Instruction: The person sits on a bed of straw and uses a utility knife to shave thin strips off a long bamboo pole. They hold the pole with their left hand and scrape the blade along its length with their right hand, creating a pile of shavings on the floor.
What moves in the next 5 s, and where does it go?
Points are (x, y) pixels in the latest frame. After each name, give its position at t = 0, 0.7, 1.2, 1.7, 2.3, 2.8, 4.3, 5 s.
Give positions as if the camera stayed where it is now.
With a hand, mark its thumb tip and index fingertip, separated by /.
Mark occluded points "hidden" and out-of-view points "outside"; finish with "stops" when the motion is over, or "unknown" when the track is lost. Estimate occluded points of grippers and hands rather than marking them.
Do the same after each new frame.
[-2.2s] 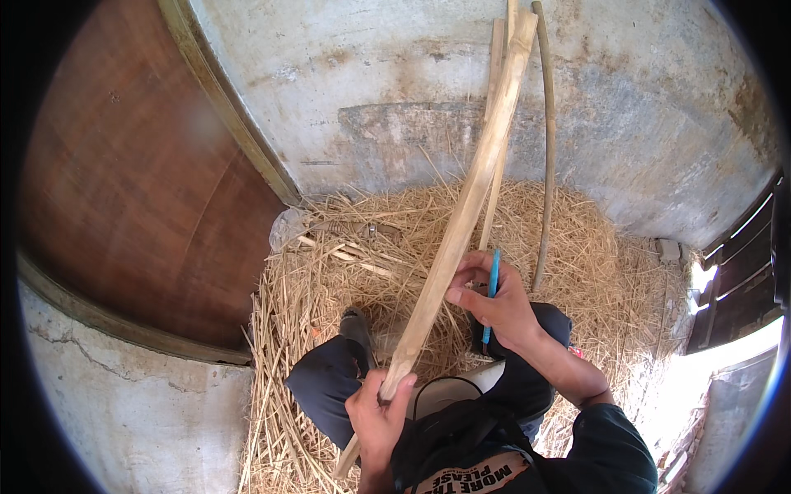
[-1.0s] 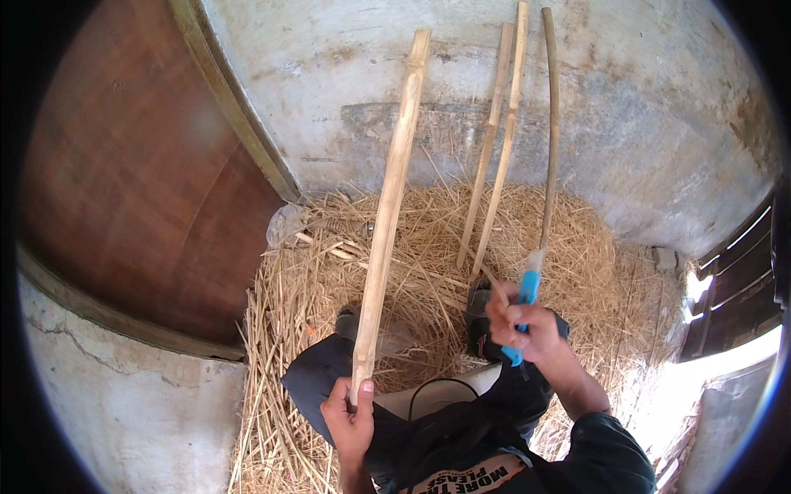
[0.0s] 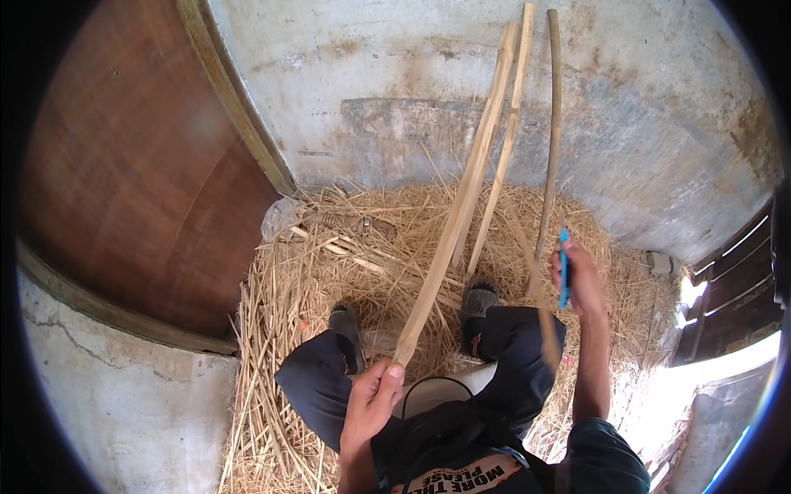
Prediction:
blue utility knife: (564, 266) (452, 327) (451, 333) (449, 344) (455, 335) (456, 329) (475, 292) (492, 264)
left hand: (395, 365)/(399, 386) (405, 360)/(405, 379) (415, 369)/(408, 373) (419, 371)/(407, 373) (420, 372)/(406, 376) (418, 377)/(405, 382) (434, 385)/(423, 381) (422, 400)/(417, 388)
right hand: (568, 240)/(553, 247) (443, 342)/(449, 314) (441, 348)/(447, 321) (438, 356)/(447, 329) (442, 350)/(452, 325) (446, 343)/(457, 317) (457, 310)/(463, 276) (481, 278)/(484, 250)

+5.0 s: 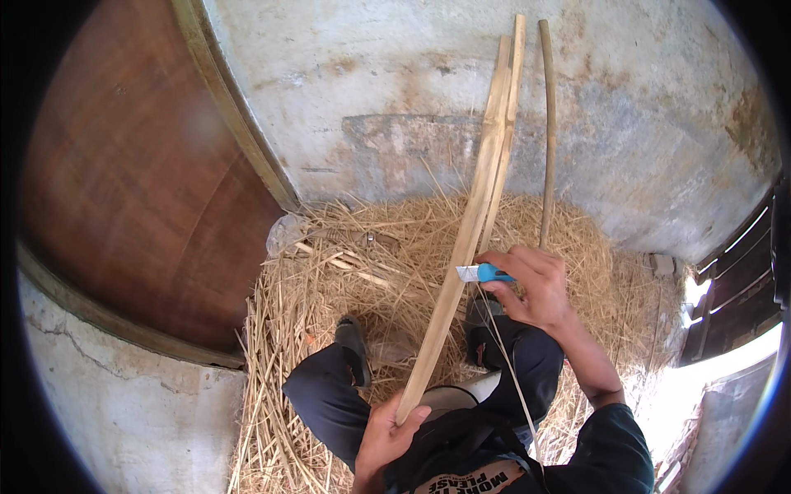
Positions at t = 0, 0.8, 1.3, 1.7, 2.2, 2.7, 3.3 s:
wide split bamboo pole: (468, 241) (383, 251) (483, 244) (502, 237) (448, 221) stops
blue utility knife: (492, 273) (553, 214) (511, 266) (534, 258) (449, 361) (439, 363) (442, 360)
left hand: (428, 407)/(423, 396) (387, 388)/(381, 395) (437, 398)/(420, 380) (426, 403)/(414, 394) (424, 378)/(413, 374) (422, 370)/(408, 369) (422, 377)/(410, 375)
right hand: (482, 287)/(485, 260) (541, 215)/(545, 212) (469, 281)/(462, 277) (503, 265)/(495, 254) (442, 375)/(437, 346) (433, 377)/(431, 346) (436, 372)/(439, 345)

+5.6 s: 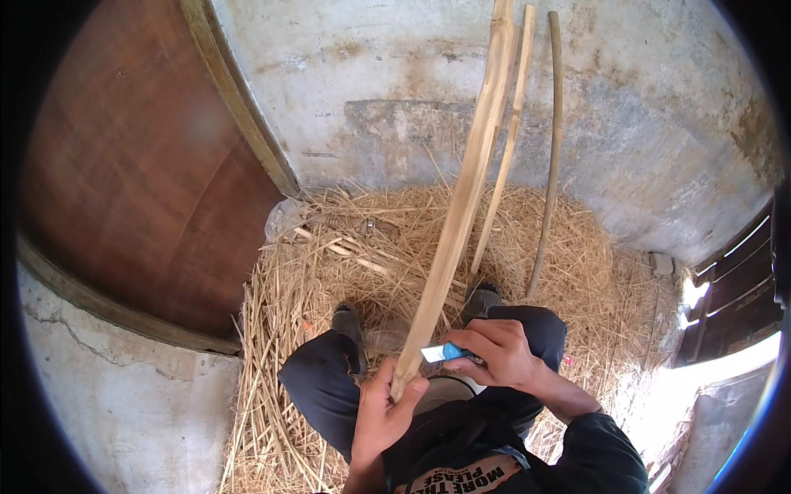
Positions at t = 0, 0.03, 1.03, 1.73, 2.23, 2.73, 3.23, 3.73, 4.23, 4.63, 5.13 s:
wide split bamboo pole: (460, 216) (460, 216) (455, 221) (459, 226) (463, 227) (463, 231) (494, 276) (492, 266) (464, 258) (458, 251) (462, 236)
blue utility knife: (456, 352) (455, 353) (441, 356) (445, 357) (449, 356) (450, 354) (538, 246) (529, 261) (506, 267) (479, 322) (448, 362)
left hand: (424, 375)/(414, 377) (424, 375)/(415, 376) (424, 370)/(408, 366) (426, 377)/(408, 381) (427, 382)/(409, 384) (424, 388)/(404, 393) (434, 420)/(421, 419) (420, 420)/(411, 416) (438, 403)/(420, 380) (430, 387)/(422, 363) (434, 384)/(423, 354)
right hand: (444, 367)/(447, 337) (443, 368)/(446, 338) (432, 369)/(438, 339) (434, 369)/(442, 340) (437, 367)/(446, 340) (438, 366)/(448, 340) (525, 247)/(532, 239) (505, 266)/(507, 249) (469, 282)/(470, 267) (471, 331)/(474, 307) (439, 375)/(443, 350)

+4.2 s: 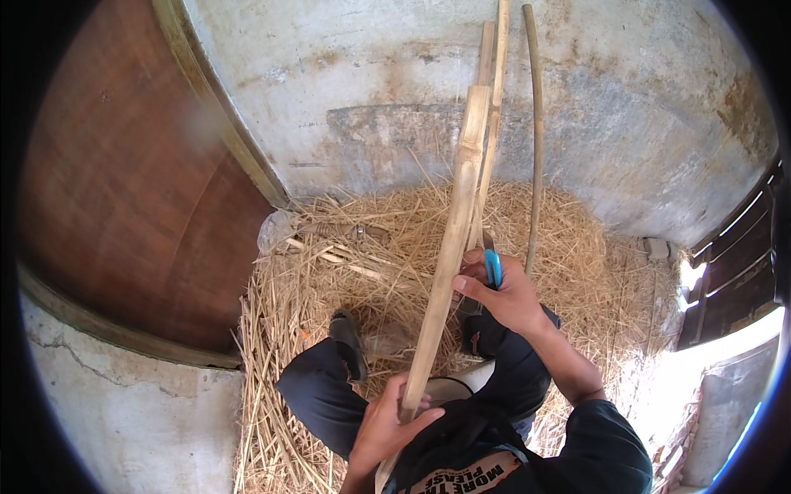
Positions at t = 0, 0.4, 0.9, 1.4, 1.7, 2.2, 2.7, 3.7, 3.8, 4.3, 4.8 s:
wide split bamboo pole: (450, 259) (444, 252) (446, 238) (437, 237) (457, 258) (439, 243) (446, 239) (450, 239) (448, 239) (453, 239) (472, 264)
blue utility knife: (492, 266) (469, 322) (441, 364) (435, 361) (488, 273) (444, 353) (438, 361) (438, 355) (437, 355) (441, 355) (559, 222)
left hand: (435, 405)/(416, 383) (425, 389)/(416, 366) (429, 386)/(417, 357) (424, 374)/(409, 361) (431, 390)/(422, 379) (419, 376)/(410, 358) (419, 371)/(405, 349) (416, 364)/(410, 350) (416, 364)/(411, 350) (420, 365)/(413, 354) (423, 397)/(414, 392)
right hand: (456, 283)/(456, 268) (461, 331)/(463, 307) (433, 377)/(435, 351) (429, 372)/(434, 346) (475, 287)/(483, 270) (437, 365)/(443, 340) (432, 373)/(435, 348) (431, 367)/(439, 343) (432, 367)/(440, 343) (434, 365)/(444, 343) (533, 239)/(541, 233)

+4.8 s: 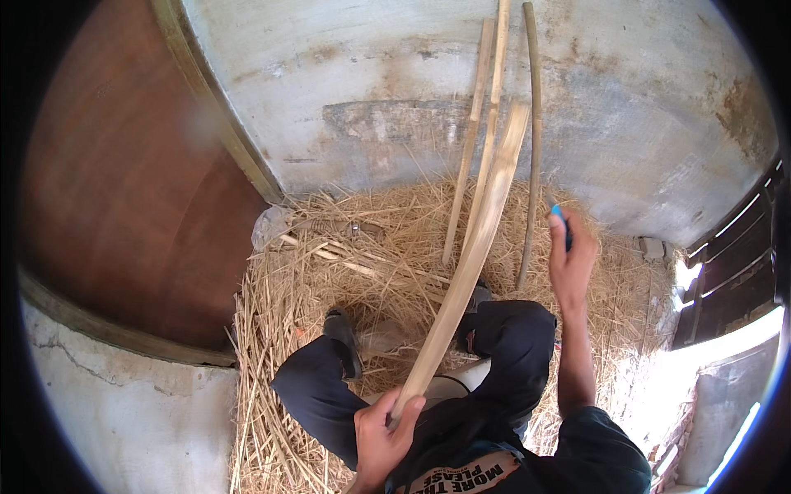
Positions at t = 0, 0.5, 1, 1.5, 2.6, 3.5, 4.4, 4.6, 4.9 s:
wide split bamboo pole: (472, 262) (452, 235) (461, 242) (450, 237) (458, 240) (458, 260) (442, 243) (440, 243) (414, 230)
blue utility knife: (561, 222) (459, 338) (442, 350) (437, 350) (445, 353) (489, 269) (475, 262) (472, 256) (457, 292)
left hand: (420, 396)/(412, 390) (411, 372)/(409, 369) (419, 367)/(414, 354) (416, 361)/(409, 351) (421, 371)/(414, 365) (415, 400)/(407, 401) (402, 392)/(411, 397) (403, 390)/(416, 386) (385, 377)/(406, 371)
right hand: (534, 238)/(543, 232) (447, 348)/(458, 325) (433, 365)/(439, 337) (429, 365)/(438, 336) (434, 363)/(445, 338) (487, 265)/(496, 252) (437, 281)/(436, 269) (442, 270)/(438, 261) (445, 309)/(445, 284)

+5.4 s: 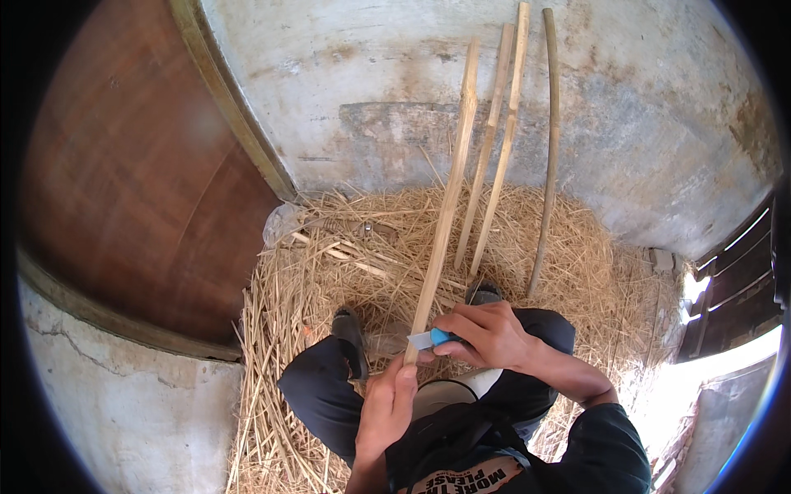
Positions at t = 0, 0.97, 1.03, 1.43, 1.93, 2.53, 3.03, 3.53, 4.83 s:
wide split bamboo pole: (445, 222) (447, 252) (449, 253) (460, 266) (432, 261) (449, 261) (450, 264) (465, 264) (150, 244)
blue utility knife: (444, 337) (472, 274) (472, 276) (503, 225) (472, 288) (485, 253) (532, 233) (542, 192) (569, 194)
left hand: (409, 364)/(423, 360) (413, 376)/(422, 384) (414, 382)/(423, 389) (408, 410)/(417, 414) (400, 398)/(405, 404) (415, 397)/(406, 402) (405, 396)/(411, 410) (398, 395)/(410, 418) (203, 404)/(210, 394)
right hand: (434, 354)/(436, 324) (460, 295)/(469, 274) (465, 288)/(474, 268) (496, 231)/(502, 220) (465, 296)/(474, 277) (472, 271)/(482, 255) (517, 226)/(514, 217) (513, 190)/(514, 171) (554, 190)/(548, 178)

